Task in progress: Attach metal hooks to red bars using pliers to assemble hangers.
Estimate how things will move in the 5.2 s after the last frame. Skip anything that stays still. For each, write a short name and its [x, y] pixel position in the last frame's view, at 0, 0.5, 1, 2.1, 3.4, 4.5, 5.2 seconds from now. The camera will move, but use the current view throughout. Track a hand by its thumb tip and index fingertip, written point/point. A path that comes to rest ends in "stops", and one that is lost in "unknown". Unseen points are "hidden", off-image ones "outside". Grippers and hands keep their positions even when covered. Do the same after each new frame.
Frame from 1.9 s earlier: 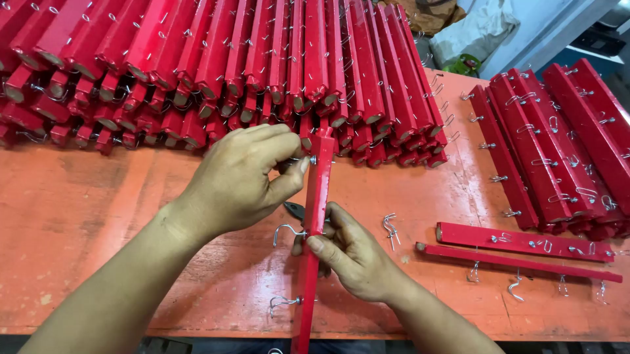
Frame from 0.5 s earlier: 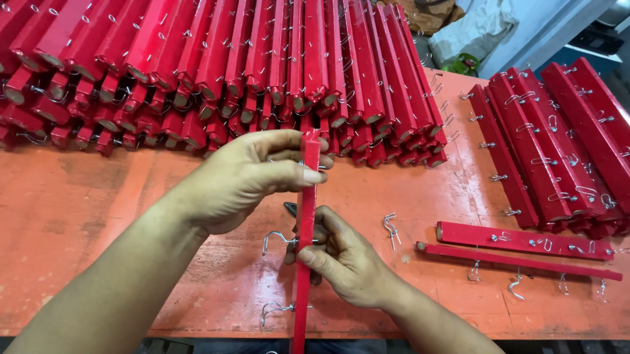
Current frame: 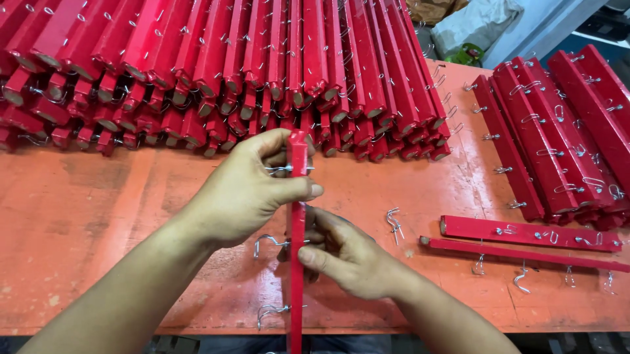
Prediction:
red bar with metal hooks: [296, 273] [275, 275] [279, 268] [281, 263] [311, 269] [314, 278] [305, 290]
pliers with teal and orange handles: [308, 210] [316, 211] [341, 197] [324, 204] [338, 227] [340, 231] [329, 236]
left hand: [319, 189]/[311, 161] [286, 191]/[281, 158] [293, 188]/[288, 153] [292, 182]/[289, 151] [299, 221]/[295, 223] [319, 266]/[306, 195] [325, 263]/[321, 222]
right hand: [301, 252]/[289, 235] [314, 227]/[330, 213] [345, 207]/[341, 212] [335, 183]/[334, 247] [317, 248]/[310, 226] [319, 270]/[310, 234] [305, 284]/[298, 240]

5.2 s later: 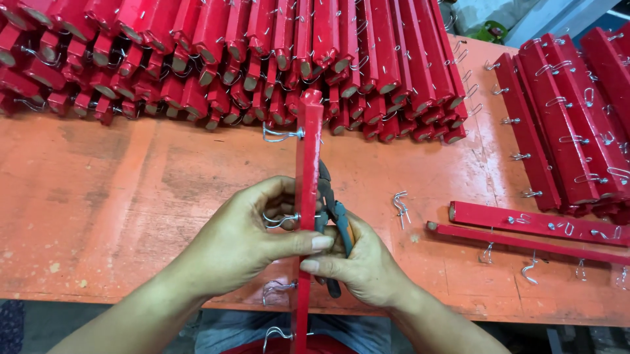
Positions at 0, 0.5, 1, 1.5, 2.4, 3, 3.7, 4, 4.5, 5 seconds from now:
red bar with metal hooks: [304, 270] [288, 271] [284, 272] [270, 264] [356, 167] [358, 158] [339, 156] [317, 160] [294, 165] [296, 166]
pliers with teal and orange handles: [332, 216] [363, 237] [346, 232] [304, 256] [381, 178] [385, 169] [370, 157] [354, 166] [381, 204] [369, 202]
left hand: [326, 244]/[324, 200] [310, 239]/[298, 208] [309, 244]/[294, 211] [288, 223]/[271, 201] [330, 160]/[309, 117] [310, 169]/[327, 145] [338, 204]/[346, 136] [337, 215]/[338, 164] [322, 208]/[311, 171] [323, 214]/[314, 176]
right hand: [304, 264]/[299, 219] [373, 257]/[367, 262] [360, 250]/[372, 265] [314, 237]/[310, 298] [346, 202]/[347, 183] [348, 192]/[356, 183] [327, 203]/[345, 162] [322, 214]/[328, 158] [390, 231]/[376, 208] [382, 225]/[382, 224]

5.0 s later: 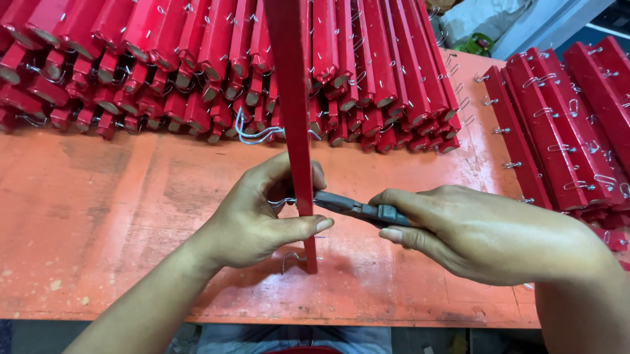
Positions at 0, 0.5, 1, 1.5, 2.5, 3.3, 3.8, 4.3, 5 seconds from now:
red bar with metal hooks: [302, 180] [292, 175] [310, 158] [336, 174] [348, 208] [325, 232] [314, 243] [304, 255] [307, 249]
pliers with teal and orange handles: [372, 213] [341, 225] [364, 179] [379, 160] [380, 171] [347, 190] [336, 200] [322, 210] [328, 209]
left hand: [329, 226]/[320, 189] [319, 204]/[307, 170] [317, 167]/[320, 141] [337, 171]/[326, 164] [324, 127]/[321, 143] [311, 171]/[322, 138] [295, 184]/[298, 173] [279, 205]/[284, 199] [242, 114]/[267, 129]
right hand: [386, 235]/[385, 234] [351, 208]/[352, 261] [343, 213]/[346, 182] [349, 217]/[353, 164] [368, 168]/[358, 183] [326, 193]/[328, 197] [315, 208]/[314, 213] [304, 219]/[305, 226] [310, 212]/[309, 217]

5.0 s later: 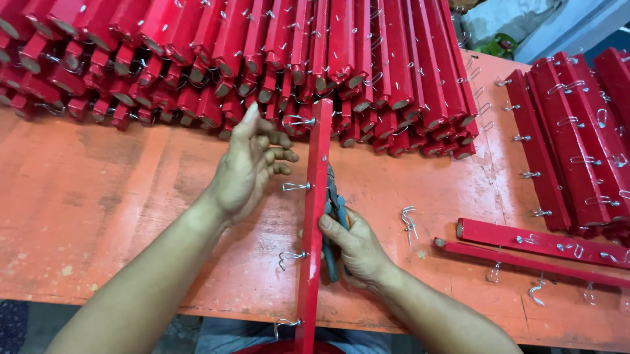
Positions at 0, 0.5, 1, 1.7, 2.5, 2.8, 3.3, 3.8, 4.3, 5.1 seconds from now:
red bar with metal hooks: [311, 251] [310, 250] [303, 254] [307, 258] [301, 249] [301, 248] [298, 250] [313, 253] [318, 250] [323, 254]
pliers with teal and orange handles: [335, 211] [330, 210] [360, 198] [370, 220] [365, 205] [365, 205] [326, 240] [355, 202] [348, 195] [348, 199]
left hand: [252, 112]/[277, 127] [295, 131]/[323, 131] [324, 166]/[324, 147] [328, 175]/[327, 156] [327, 167]/[311, 163] [323, 165]/[311, 159] [311, 155]/[307, 150] [312, 139]/[308, 119] [306, 134]/[310, 130] [318, 134]/[325, 123]
right hand: [316, 213]/[315, 218] [313, 217]/[311, 218] [354, 205]/[347, 210] [372, 226]/[377, 248] [369, 211]/[381, 228] [364, 210]/[381, 227] [337, 219]/[329, 271] [345, 204]/[337, 202] [328, 206]/[332, 187] [331, 213]/[331, 204]

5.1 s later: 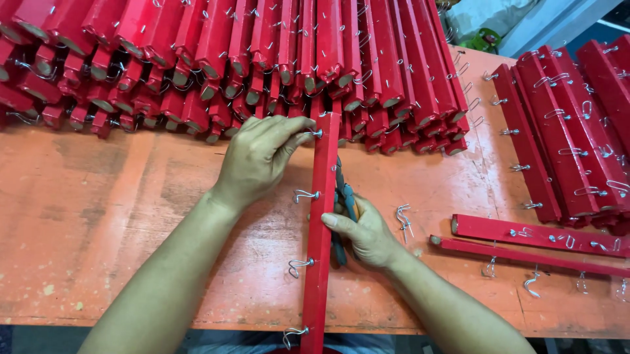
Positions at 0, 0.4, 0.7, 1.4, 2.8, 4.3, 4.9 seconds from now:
red bar with metal hooks: [318, 258] [316, 261] [319, 259] [323, 261] [320, 273] [309, 274] [309, 265]
pliers with teal and orange handles: [342, 200] [340, 201] [343, 200] [346, 199] [375, 200] [350, 211] [338, 206]
left hand: [308, 135]/[315, 124] [299, 125]/[309, 121] [301, 128]/[313, 127] [304, 142]/[307, 127] [335, 101]/[338, 131] [317, 116]/[326, 139] [291, 90]/[320, 114]
right hand: [325, 215]/[324, 205] [317, 217]/[319, 208] [321, 217]/[322, 211] [325, 222]/[326, 215] [359, 210]/[353, 211] [353, 190]/[328, 220] [333, 217]/[331, 199]

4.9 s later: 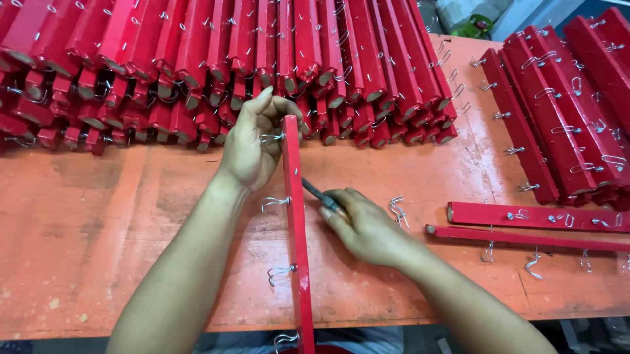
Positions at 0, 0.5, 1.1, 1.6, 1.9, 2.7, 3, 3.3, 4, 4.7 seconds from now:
red bar with metal hooks: [300, 261] [302, 257] [303, 261] [304, 229] [293, 210] [246, 150] [267, 116] [283, 110] [349, 82] [354, 22]
pliers with teal and orange handles: [325, 201] [320, 210] [326, 217] stops
left hand: [268, 91]/[300, 112] [277, 101]/[309, 110] [276, 100]/[316, 114] [287, 116]/[299, 96] [231, 106]/[257, 104] [131, 90]/[153, 88] [196, 83]/[173, 56] [240, 96]/[219, 61] [329, 93]/[328, 62] [330, 68]/[336, 46]
right hand: [323, 213]/[322, 196] [315, 228]/[316, 199] [317, 196]/[296, 183] [341, 160]/[329, 149] [381, 137]/[383, 124] [349, 211]/[367, 213] [348, 194]/[364, 198] [347, 189]/[367, 197] [378, 150]/[384, 157] [356, 24]/[374, 49]

